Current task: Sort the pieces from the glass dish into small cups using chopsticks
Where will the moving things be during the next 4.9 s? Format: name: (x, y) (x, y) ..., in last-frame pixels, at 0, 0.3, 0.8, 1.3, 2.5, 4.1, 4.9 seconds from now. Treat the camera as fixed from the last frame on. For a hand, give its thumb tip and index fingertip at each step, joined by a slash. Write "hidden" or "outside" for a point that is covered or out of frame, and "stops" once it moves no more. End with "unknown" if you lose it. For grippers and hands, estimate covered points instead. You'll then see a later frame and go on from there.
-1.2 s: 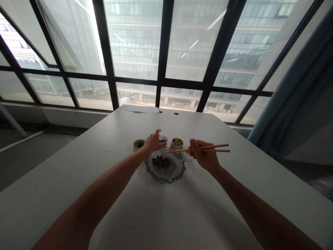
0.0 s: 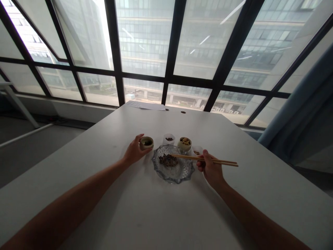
pair of wooden chopsticks: (205, 160) (200, 163) (202, 164) (205, 161) (206, 161) (199, 163) (205, 161)
left hand: (151, 149)/(144, 135) (149, 150)/(145, 136) (149, 150)/(148, 137) (151, 149)/(146, 136) (160, 144)/(155, 130) (151, 147)/(144, 134) (151, 151)/(147, 140)
right hand: (204, 151)/(199, 158) (200, 154)/(196, 161) (201, 153)/(198, 160) (207, 150)/(202, 159) (210, 151)/(201, 158) (186, 157)/(189, 166) (207, 151)/(200, 158)

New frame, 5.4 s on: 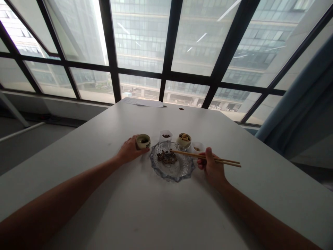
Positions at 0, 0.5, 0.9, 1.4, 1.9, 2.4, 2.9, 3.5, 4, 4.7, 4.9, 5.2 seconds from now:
pair of wooden chopsticks: (207, 158) (209, 162) (206, 171) (184, 150) (193, 147) (198, 155) (196, 155) (195, 151) (196, 145) (200, 153) (201, 154) (205, 155)
right hand: (208, 148)/(199, 155) (203, 155)/(197, 159) (198, 163)/(193, 164) (174, 143)/(173, 152) (182, 136)/(179, 147) (184, 148)/(189, 159) (182, 150)/(186, 159) (182, 143)/(180, 149) (185, 135)/(182, 146) (199, 142)/(197, 152) (200, 144)/(198, 154) (205, 144)/(202, 154)

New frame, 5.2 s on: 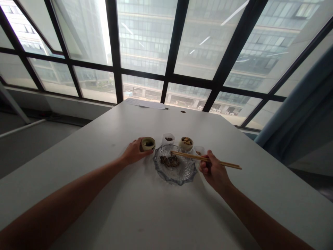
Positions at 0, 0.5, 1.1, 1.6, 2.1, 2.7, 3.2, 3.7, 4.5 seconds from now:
pair of wooden chopsticks: (207, 160) (209, 183) (216, 161) (221, 151) (219, 145) (214, 159) (212, 161) (212, 164) (207, 169)
small white plastic cup: (169, 140) (169, 140) (169, 140) (173, 134) (172, 136) (169, 139) stops
left hand: (152, 151)/(149, 140) (152, 151)/(148, 139) (168, 141)/(162, 127) (173, 141)/(175, 122) (174, 140)/(173, 123) (158, 139)/(154, 130) (151, 143)/(145, 135) (151, 143)/(146, 136) (152, 151)/(148, 137)
right hand: (208, 149)/(204, 158) (196, 177)/(194, 177) (217, 150)/(207, 156) (220, 140)/(209, 145) (218, 134)/(205, 142) (201, 152)/(201, 165) (204, 151)/(199, 162) (205, 152)/(199, 163) (209, 158)/(198, 166)

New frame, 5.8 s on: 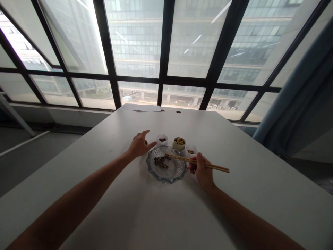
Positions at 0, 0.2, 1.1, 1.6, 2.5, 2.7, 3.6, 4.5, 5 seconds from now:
pair of wooden chopsticks: (198, 162) (201, 162) (202, 149) (192, 158) (202, 154) (187, 142) (192, 160) (201, 163) (198, 180)
left hand: (155, 143)/(150, 132) (167, 143)/(163, 131) (167, 142)/(165, 128) (158, 141)/(155, 134) (146, 150)/(140, 139) stops
right hand: (199, 152)/(192, 160) (203, 152)/(194, 159) (197, 139)/(191, 149) (180, 152)/(186, 163) (199, 144)/(193, 150) (181, 136)/(180, 143) (180, 154)/(184, 165) (199, 152)/(194, 159) (190, 177)/(185, 176)

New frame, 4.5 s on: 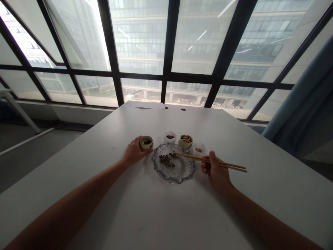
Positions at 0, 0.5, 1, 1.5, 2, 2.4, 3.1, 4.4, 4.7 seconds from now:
pair of wooden chopsticks: (211, 162) (211, 181) (211, 161) (203, 166) (180, 146) (200, 154) (202, 157) (215, 167) (215, 162)
right hand: (210, 150)/(203, 158) (202, 177)/(195, 176) (215, 151)/(205, 158) (195, 160)/(188, 161) (167, 139)/(170, 149) (187, 145)/(189, 157) (189, 150)/(190, 159) (211, 159)/(203, 162) (216, 152)/(206, 157)

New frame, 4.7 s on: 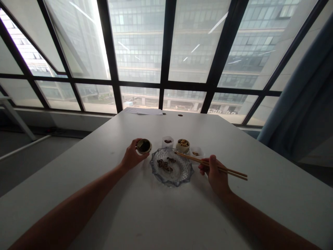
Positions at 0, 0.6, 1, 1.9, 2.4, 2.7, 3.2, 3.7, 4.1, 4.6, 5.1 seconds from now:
pair of wooden chopsticks: (211, 165) (185, 156) (179, 152) (193, 165) (204, 163) (205, 172) (209, 164) (215, 172) (226, 160) (206, 142) (207, 152)
left hand: (148, 153)/(142, 139) (150, 153)/(144, 141) (151, 154)/(145, 141) (150, 152)/(143, 142) (149, 151)/(143, 142) (149, 151)/(143, 142) (149, 150)/(143, 142) (158, 146)/(152, 133) (171, 144)/(167, 129) (170, 143)/(168, 127) (169, 144)/(164, 130)
right hand: (212, 155)/(202, 161) (177, 150)/(173, 153) (170, 146)/(170, 154) (181, 156)/(184, 169) (202, 151)/(196, 162) (194, 164)/(193, 175) (207, 152)/(200, 162) (210, 160)/(200, 166) (227, 148)/(213, 155) (207, 131)/(197, 140) (199, 142)/(194, 152)

